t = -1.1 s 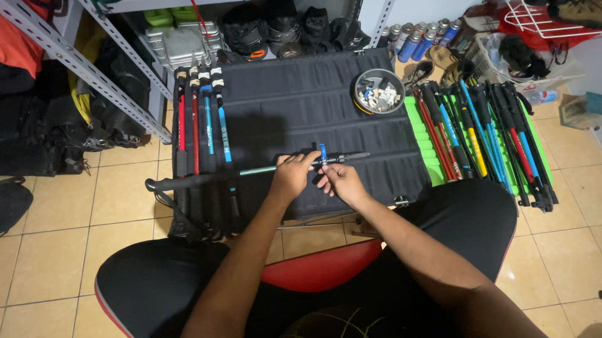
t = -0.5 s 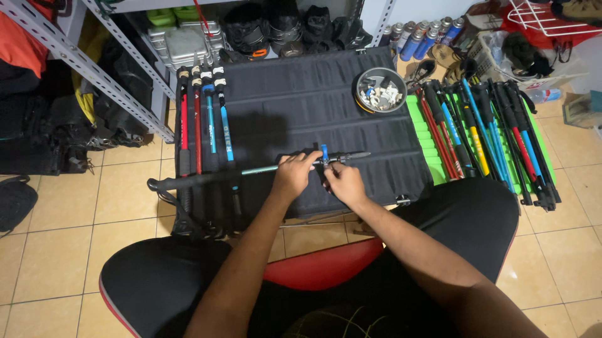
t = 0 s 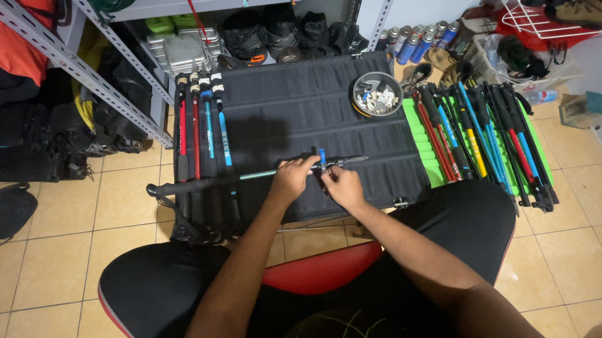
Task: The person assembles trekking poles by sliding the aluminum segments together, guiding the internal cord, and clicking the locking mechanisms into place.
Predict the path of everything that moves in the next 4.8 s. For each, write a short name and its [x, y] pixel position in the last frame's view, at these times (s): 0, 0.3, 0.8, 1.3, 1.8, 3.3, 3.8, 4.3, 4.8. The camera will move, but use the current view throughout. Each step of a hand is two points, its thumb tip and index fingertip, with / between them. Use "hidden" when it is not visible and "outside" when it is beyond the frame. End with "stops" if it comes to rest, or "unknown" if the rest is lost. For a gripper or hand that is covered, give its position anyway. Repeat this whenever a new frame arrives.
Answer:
left hand: [310, 170]/[320, 159] [310, 170]/[319, 158] [309, 170]/[319, 158] [310, 171]/[319, 160] [312, 178]/[319, 166] [328, 173]/[319, 172] [327, 174]/[320, 172] [329, 184]/[321, 164] [317, 169]/[313, 157]
right hand: [325, 175]/[328, 179] [321, 178]/[324, 179] [324, 177]/[324, 178] [323, 176]/[329, 176] [325, 163]/[334, 169] [325, 168]/[330, 175] [326, 168]/[332, 175] [332, 163]/[332, 164] [336, 168]/[333, 156]

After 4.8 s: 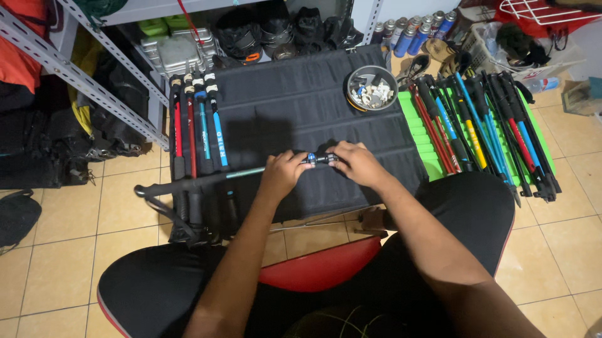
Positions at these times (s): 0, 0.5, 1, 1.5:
right hand: [331, 165]/[327, 153] [325, 169]/[323, 158] [332, 166]/[331, 157] [370, 113]/[369, 108]

